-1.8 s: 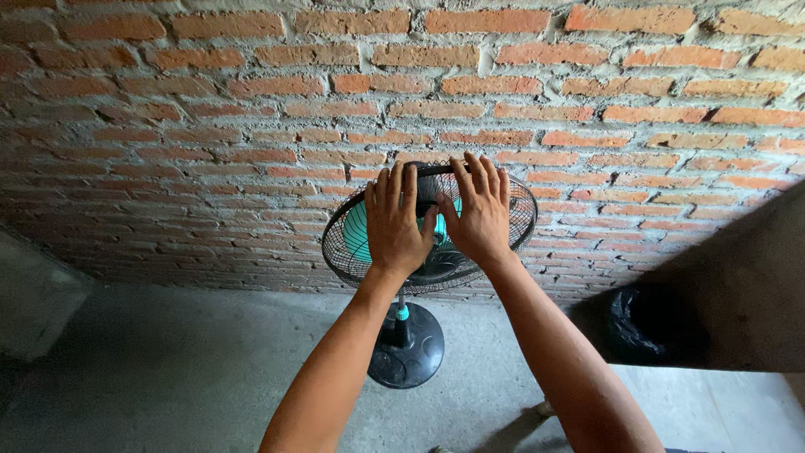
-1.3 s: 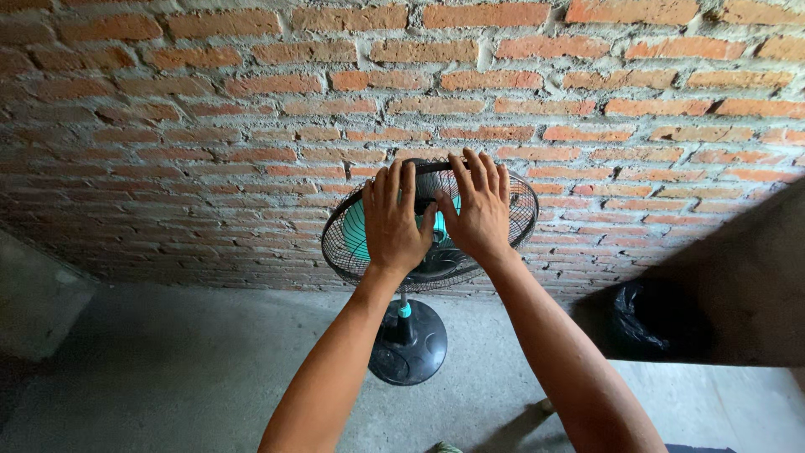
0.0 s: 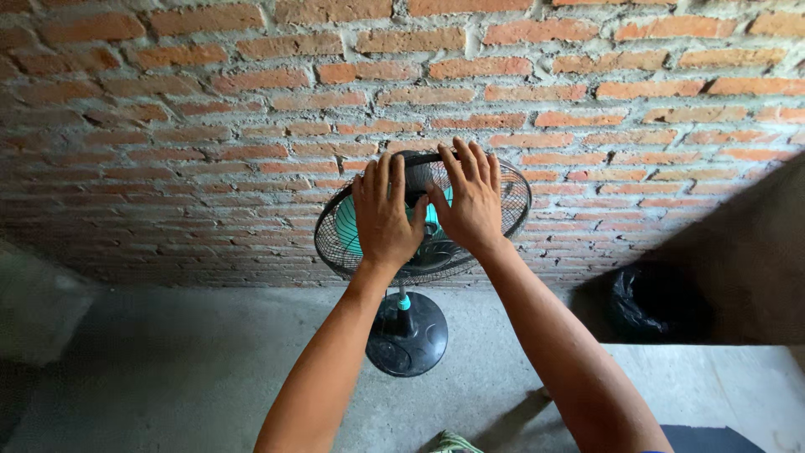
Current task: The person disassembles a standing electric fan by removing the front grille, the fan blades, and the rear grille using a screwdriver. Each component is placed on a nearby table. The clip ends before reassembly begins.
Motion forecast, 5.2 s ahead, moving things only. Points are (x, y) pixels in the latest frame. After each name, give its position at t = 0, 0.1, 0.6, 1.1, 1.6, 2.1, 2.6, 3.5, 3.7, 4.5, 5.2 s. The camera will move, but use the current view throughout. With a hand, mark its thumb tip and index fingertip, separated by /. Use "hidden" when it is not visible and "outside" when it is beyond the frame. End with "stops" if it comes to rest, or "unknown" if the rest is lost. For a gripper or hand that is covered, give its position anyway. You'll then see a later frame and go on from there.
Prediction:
screwdriver with purple and red handle: hidden hidden hidden outside outside outside outside outside outside (571, 347) (451, 321)
left hand: (426, 197)/(397, 157) (427, 198)/(396, 157) (432, 211)/(403, 168) (488, 292)/(486, 251) (507, 350)/(508, 312) (528, 389)/(524, 352) (584, 427)/(580, 392) (598, 449)/(594, 418) (595, 447)/(588, 415) (536, 378)/(521, 347) (431, 347)/(423, 342)
right hand: (430, 184)/(444, 145) (430, 185)/(447, 145) (453, 196)/(488, 155) (503, 238)/(539, 211) (544, 286)/(573, 273) (580, 340)/(599, 340) (632, 414)/(658, 427) (641, 435)/(655, 443) (643, 435)/(658, 443) (556, 357)/(567, 354) (444, 337)/(445, 328)

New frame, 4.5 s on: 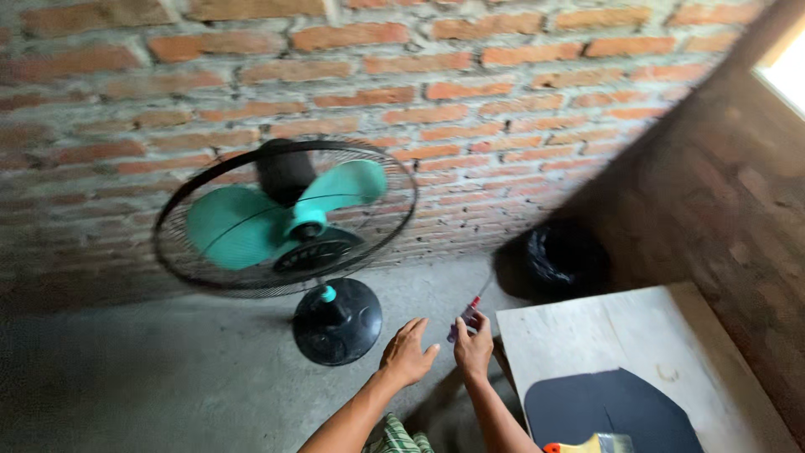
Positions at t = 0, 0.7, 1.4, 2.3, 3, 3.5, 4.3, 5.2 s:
screwdriver with purple and red handle: (470, 310) (344, 306) (265, 334) (276, 305) (271, 300) stops
left hand: (437, 347)/(423, 318) (329, 337)/(323, 332) (251, 354)/(252, 353) (267, 316)/(269, 313) (271, 301)/(276, 304) stops
right hand: (460, 321)/(471, 316) (343, 323)/(345, 313) (341, 311)/(338, 306) (334, 278)/(330, 276) (343, 278)/(342, 279) stops

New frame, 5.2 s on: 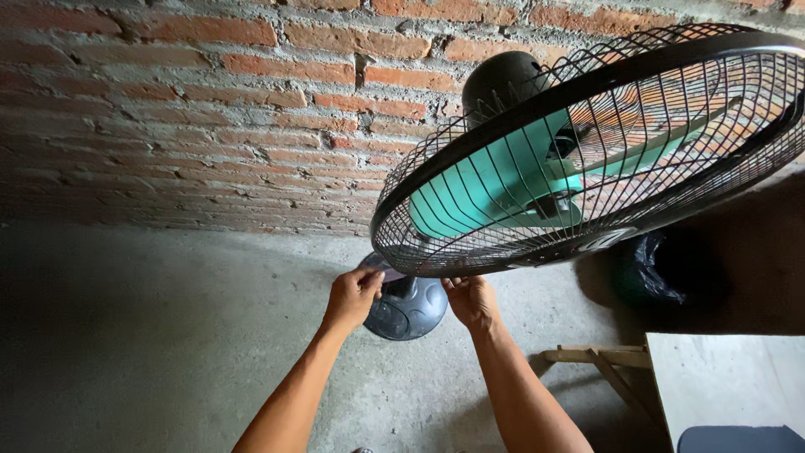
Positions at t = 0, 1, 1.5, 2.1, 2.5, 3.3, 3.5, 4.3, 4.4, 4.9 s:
left hand: (382, 275)/(380, 279) (382, 267)/(383, 282) (385, 268)/(388, 270) (389, 275)/(389, 264) (387, 275)/(386, 265) (390, 277)/(390, 271) (398, 283)/(400, 263) (401, 278)/(401, 259) (403, 269)/(403, 260) (401, 278)/(399, 260)

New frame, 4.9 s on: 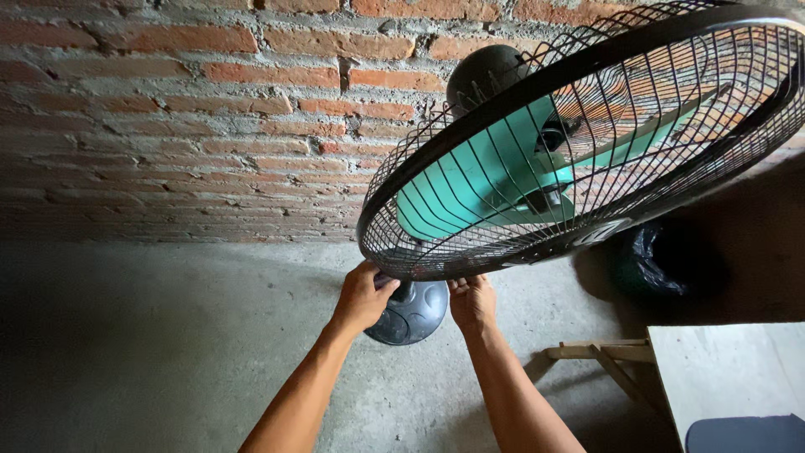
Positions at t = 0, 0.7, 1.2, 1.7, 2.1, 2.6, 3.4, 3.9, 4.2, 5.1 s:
screwdriver with purple and red handle: (385, 279) (388, 280) (390, 283) (392, 283) (393, 283) (417, 306) (707, 243) (727, 101) (700, 84) (652, 83)
left hand: (397, 280)/(394, 263) (398, 283)/(393, 262) (401, 282)/(397, 263) (401, 285)/(393, 262) (400, 285)/(391, 260) (414, 329)/(406, 314) (632, 207)/(636, 177) (594, 20)/outside (581, 35)/(543, 5) (602, 23)/(575, 14)
right hand: (470, 265)/(469, 259) (470, 263)/(469, 258) (470, 264)/(469, 259) (470, 264)/(467, 259) (467, 266)/(466, 258) (432, 305)/(423, 294) (676, 240)/(650, 228) (689, 88)/(699, 68) (687, 77)/(678, 89) (658, 93)/(674, 94)

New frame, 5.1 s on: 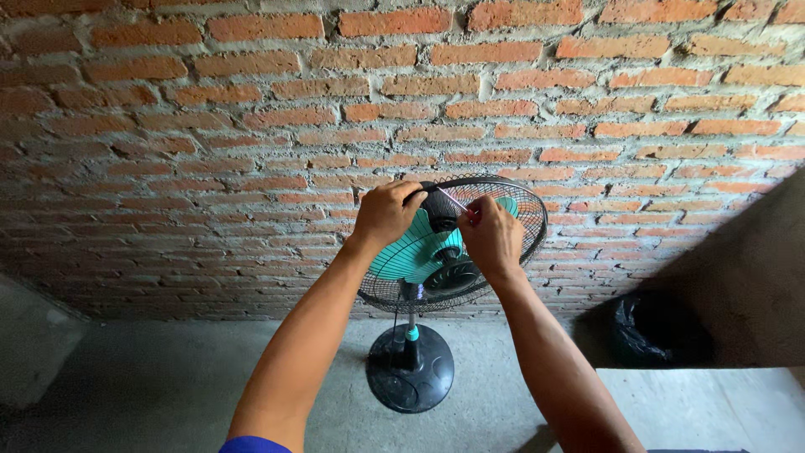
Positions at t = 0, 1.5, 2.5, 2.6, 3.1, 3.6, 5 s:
screwdriver with purple and red handle: (463, 208) (460, 209) (444, 212) stops
left hand: (425, 194)/(421, 189) (395, 213)/(400, 195) (400, 208)/(405, 193) (397, 210)/(404, 194) (392, 210)/(401, 198) (396, 212)/(402, 193) (368, 237)/(384, 210)

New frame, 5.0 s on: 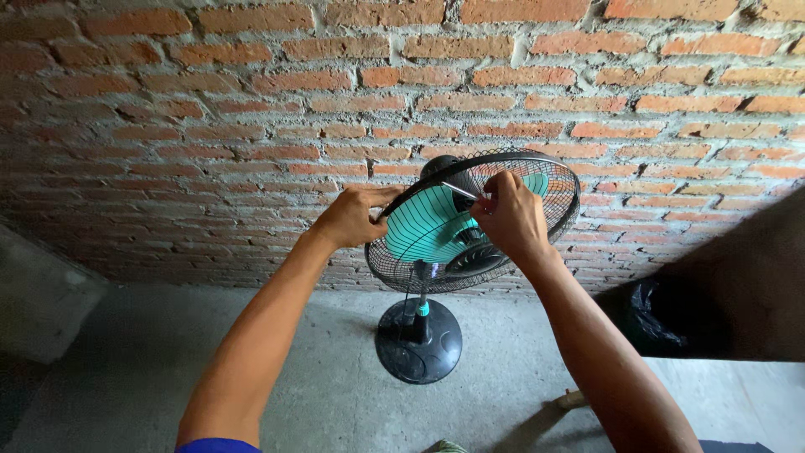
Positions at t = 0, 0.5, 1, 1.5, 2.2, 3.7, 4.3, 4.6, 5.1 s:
screwdriver with purple and red handle: (470, 196) (471, 196) (475, 195) (459, 212) (495, 206) (649, 433) outside outside outside
black wire front fan grille: (477, 245) (476, 244) (477, 247) (471, 261) (476, 260) (507, 356) (572, 364) (617, 386) (694, 411)
left hand: (385, 218)/(403, 190) (383, 217)/(404, 191) (391, 219)/(402, 195) (388, 237)/(394, 189) (332, 237)/(324, 222) (396, 362)/(419, 360) (468, 379)/(469, 354) (516, 386)/(512, 356) (611, 389)/(584, 362)
right hand: (480, 200)/(493, 188) (479, 198)/(492, 188) (483, 199)/(494, 190) (468, 215)/(478, 204) (497, 210)/(509, 203) (604, 416)/(613, 397) (708, 446)/(709, 445) outside outside

